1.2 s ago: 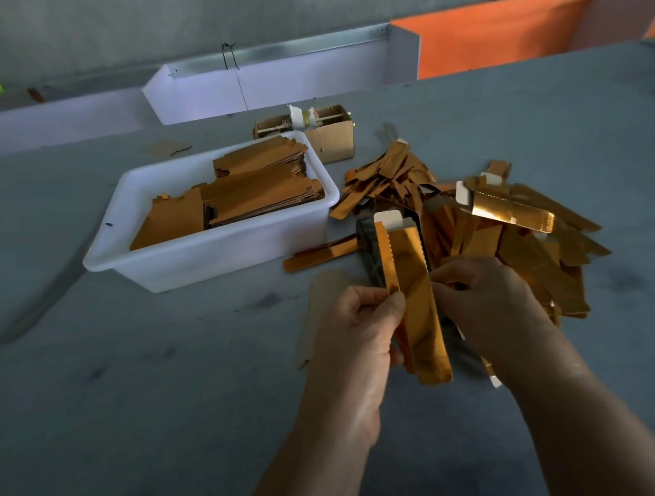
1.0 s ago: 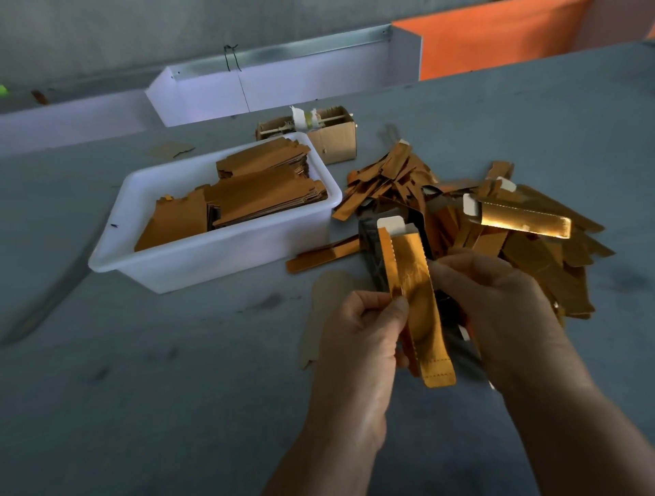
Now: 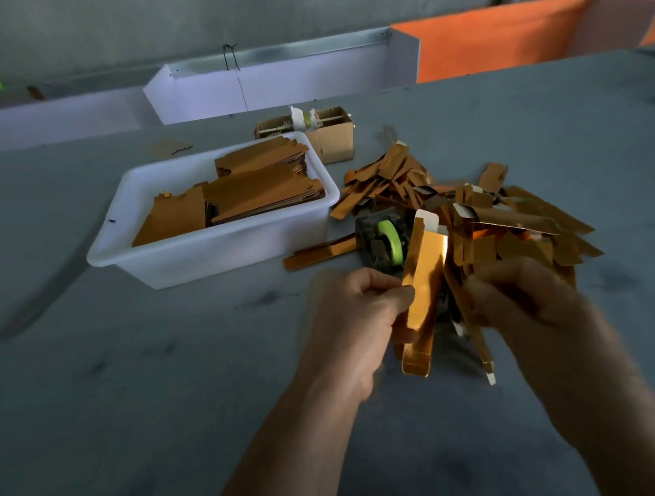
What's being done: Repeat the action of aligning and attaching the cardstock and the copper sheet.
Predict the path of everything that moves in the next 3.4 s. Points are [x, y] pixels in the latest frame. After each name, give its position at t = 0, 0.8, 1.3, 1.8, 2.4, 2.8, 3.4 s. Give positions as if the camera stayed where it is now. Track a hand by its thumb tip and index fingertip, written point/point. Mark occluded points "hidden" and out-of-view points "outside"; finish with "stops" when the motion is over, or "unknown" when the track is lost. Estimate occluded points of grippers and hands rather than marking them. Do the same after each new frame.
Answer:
folded copper cardstock sleeve: [422, 295] [427, 316] [425, 321] [431, 312] [418, 317] [412, 320] [480, 270]
left hand: [413, 287]/[414, 290] [426, 313]/[433, 310] [414, 309]/[428, 318] [415, 298]/[429, 318] [400, 312]/[418, 310] [388, 310]/[407, 312] [320, 300]/[330, 309]
right hand: [461, 292]/[461, 297] [436, 321]/[441, 286] [415, 323]/[436, 300] [411, 317]/[441, 290] [425, 311]/[398, 295] [409, 309]/[403, 293] [474, 248]/[485, 234]

